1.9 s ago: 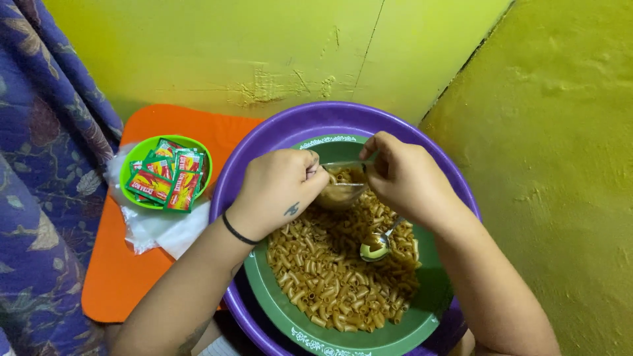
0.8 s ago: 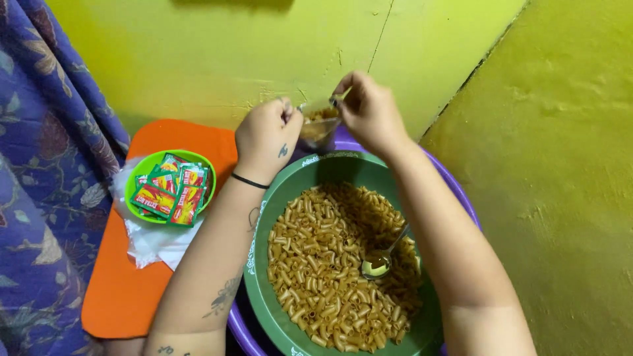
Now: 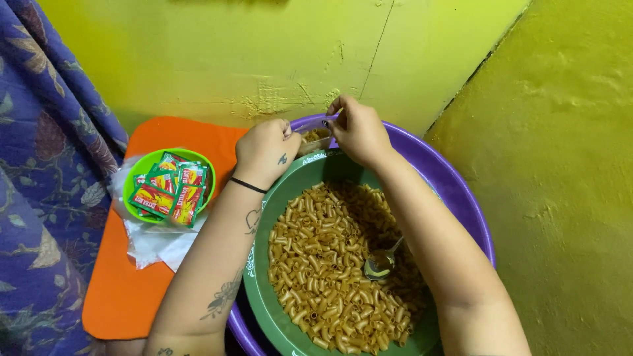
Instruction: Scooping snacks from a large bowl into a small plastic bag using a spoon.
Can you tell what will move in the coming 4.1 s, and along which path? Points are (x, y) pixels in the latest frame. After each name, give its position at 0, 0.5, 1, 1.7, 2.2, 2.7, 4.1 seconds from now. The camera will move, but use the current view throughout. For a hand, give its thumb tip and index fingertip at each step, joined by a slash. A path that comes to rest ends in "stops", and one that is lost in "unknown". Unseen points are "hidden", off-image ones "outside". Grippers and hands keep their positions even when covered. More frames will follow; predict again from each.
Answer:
left hand: (295, 138)/(282, 151) (296, 142)/(282, 157) (296, 141)/(284, 157) (320, 148)/(302, 120) (313, 149)/(306, 145) (299, 124)/(288, 119) (319, 154)/(308, 144)
right hand: (331, 126)/(331, 115) (332, 130)/(333, 117) (334, 125)/(333, 112) (331, 134)/(334, 121) (337, 143)/(338, 137) (326, 125)/(336, 116) (327, 124)/(329, 120)

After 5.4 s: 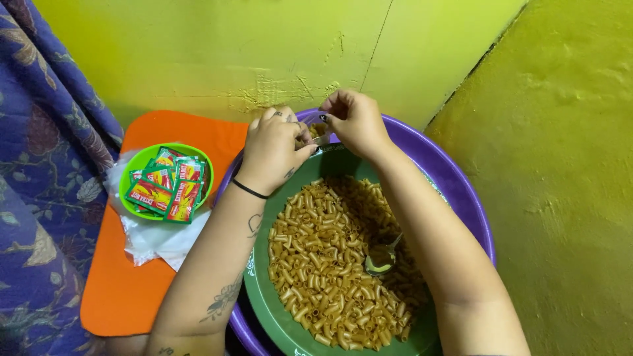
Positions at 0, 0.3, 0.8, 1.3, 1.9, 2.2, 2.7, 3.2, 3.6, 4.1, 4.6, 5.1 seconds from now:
small clear plastic bag filled with snacks: (316, 131) (313, 133) (313, 135) (310, 133) (312, 127) (313, 128) (310, 131) (303, 142) stops
small thin clear plastic bag: hidden hidden hidden hidden hidden hidden hidden hidden hidden hidden (173, 301) (337, 270)
left hand: (311, 149)/(304, 147) (316, 142)/(303, 135) (294, 133)/(287, 115) (296, 126)/(282, 106) (295, 144)/(293, 140) (297, 148)/(294, 141) (298, 152)/(298, 145) (224, 243)/(222, 227) (200, 266)/(189, 241) (210, 282)/(209, 253) (155, 316)/(150, 309) (315, 249)/(319, 243)
right hand: (328, 120)/(324, 111) (329, 118)/(329, 109) (331, 126)/(332, 112) (331, 121)/(332, 110) (334, 139)/(333, 134) (333, 141)/(330, 136) (332, 146)/(327, 133) (358, 293)/(348, 275) (358, 307)/(351, 289) (356, 305)/(346, 289) (360, 306)/(351, 286) (366, 258)/(363, 253)

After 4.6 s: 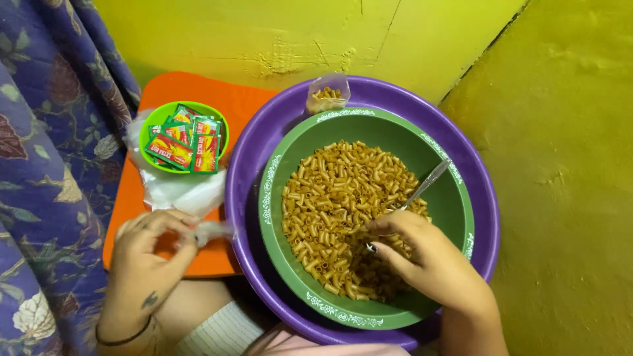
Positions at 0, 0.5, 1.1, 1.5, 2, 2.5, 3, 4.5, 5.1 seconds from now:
small thin clear plastic bag: (206, 233) (361, 213) (360, 225) (371, 207) (370, 224) (372, 222) (366, 218) (359, 211) (354, 221)
left hand: (190, 244)/(186, 238) (342, 190)/(346, 184) (361, 191)/(364, 173) (362, 201)/(356, 202) (350, 214)/(348, 205) (364, 227)/(363, 219) (345, 211)/(357, 210) (346, 226)/(349, 201) (330, 206)/(348, 217)
right hand: (379, 250)/(371, 231) (389, 205)/(386, 200) (377, 216)/(377, 211) (362, 219)/(385, 221) (382, 213)/(395, 217) (387, 211)/(402, 193) (391, 221)/(380, 195) (376, 208)/(366, 201) (379, 228)/(359, 228)

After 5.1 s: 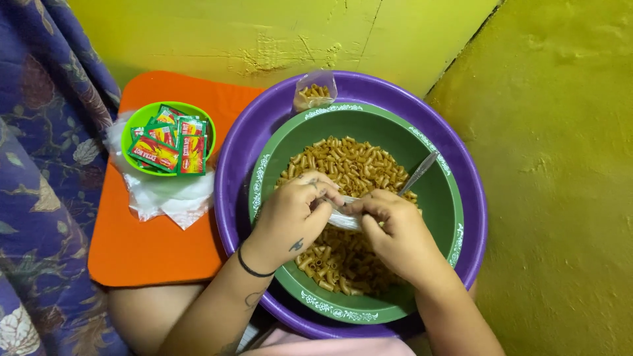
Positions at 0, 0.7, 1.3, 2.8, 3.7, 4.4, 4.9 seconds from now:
small thin clear plastic bag: (345, 215) (342, 211) (347, 209) (342, 199) (338, 204) (345, 198) (344, 205)
metal spoon: (414, 176) (414, 176) (414, 176) (412, 179) (378, 194) (386, 188) (406, 193)
left hand: (321, 201)/(340, 211) (331, 199)/(345, 189) (329, 206)/(349, 203) (330, 208)/(336, 190) (326, 213)/(344, 187) (320, 193)/(339, 179) (321, 204)/(333, 195)
right hand: (371, 220)/(351, 222) (352, 216)/(370, 241) (357, 217)/(370, 224) (422, 174)/(421, 159) (379, 201)/(372, 195) (389, 201)/(388, 203) (395, 204)/(420, 190)

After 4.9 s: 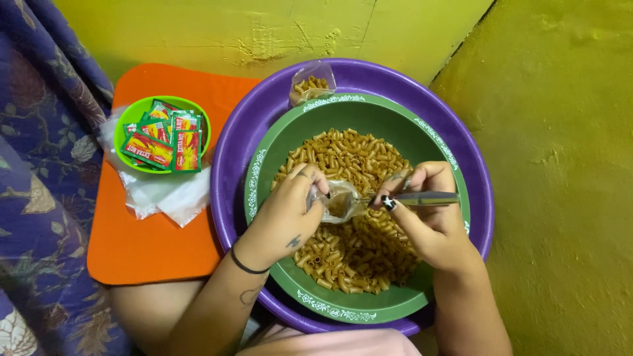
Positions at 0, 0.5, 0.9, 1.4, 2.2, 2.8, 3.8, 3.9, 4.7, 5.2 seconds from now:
small thin clear plastic bag: (339, 202) (330, 204) (338, 213) (353, 208) (337, 205) (340, 195) (336, 190) (337, 191) (339, 205) (343, 214)
metal spoon: (388, 200) (386, 197) (388, 199) (398, 186) (380, 200) (387, 192) (392, 198) (392, 200) (373, 201) (390, 215)
left hand: (315, 202)/(328, 192) (315, 203)/(325, 174) (316, 212)/(329, 193) (325, 219)/(347, 222) (323, 211)/(336, 191) (320, 198)/(338, 181) (317, 200)/(336, 174) (317, 199)/(338, 173) (327, 218)/(345, 189) (322, 212)/(344, 194)
right hand: (391, 201)/(416, 186) (386, 201)/(405, 184) (392, 202)/(408, 182) (409, 183)/(426, 167) (392, 204)/(401, 193) (399, 197)/(428, 198) (408, 176)/(410, 164) (410, 173)/(414, 160) (383, 203)/(392, 193) (394, 212)/(406, 211)

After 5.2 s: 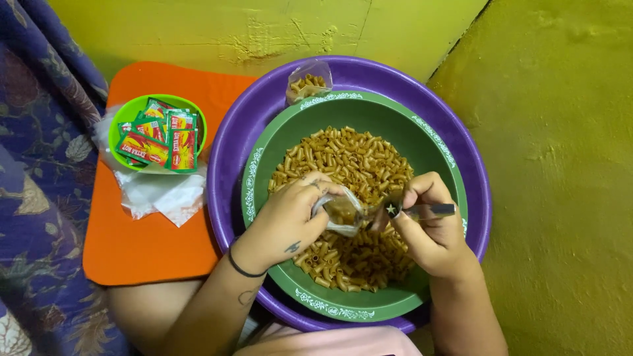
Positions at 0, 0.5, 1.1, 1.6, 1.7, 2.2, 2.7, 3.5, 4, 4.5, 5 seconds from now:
small thin clear plastic bag: (340, 211) (336, 205) (336, 200) (337, 202) (345, 200) (360, 197) (374, 184) (386, 184) (382, 185) (379, 192) (374, 196)
metal spoon: (388, 212) (388, 208) (388, 197) (382, 195) (381, 195) (400, 181) (413, 170) (428, 167) (423, 167) (416, 170) (408, 173)
left hand: (320, 209)/(341, 191) (322, 210)/(338, 183) (318, 203)/(340, 177) (320, 203)/(342, 170) (327, 212)/(345, 174) (334, 219)/(332, 166) (324, 196)/(324, 191) (332, 197)/(336, 193) (326, 207)/(341, 178) (335, 212)/(337, 204) (320, 196)/(334, 186)
right hand: (392, 209)/(404, 208) (388, 211)/(408, 211) (389, 198)/(410, 200) (382, 196)/(392, 195) (367, 198)/(376, 184) (390, 183)/(388, 171) (414, 167)/(416, 156) (427, 159)/(436, 150) (421, 159)/(430, 150) (414, 165)/(421, 153) (403, 171)/(409, 156)

